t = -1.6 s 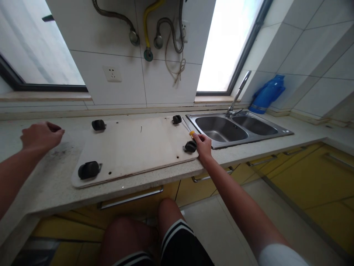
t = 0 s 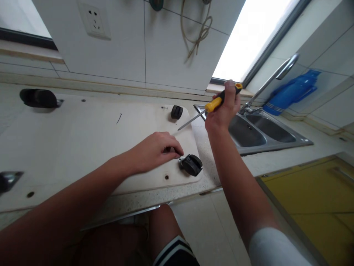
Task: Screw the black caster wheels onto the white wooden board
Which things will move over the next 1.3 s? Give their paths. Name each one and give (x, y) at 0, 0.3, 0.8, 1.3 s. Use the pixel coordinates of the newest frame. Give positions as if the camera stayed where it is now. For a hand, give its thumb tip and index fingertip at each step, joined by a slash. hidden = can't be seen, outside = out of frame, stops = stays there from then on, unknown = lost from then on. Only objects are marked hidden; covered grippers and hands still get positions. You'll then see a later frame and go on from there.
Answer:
yellow and black screwdriver: (211, 106) (206, 114) (209, 115) (206, 117)
right hand: (231, 81)/(226, 91) (221, 92)/(217, 100) (223, 93)/(218, 100) (214, 90)/(213, 94)

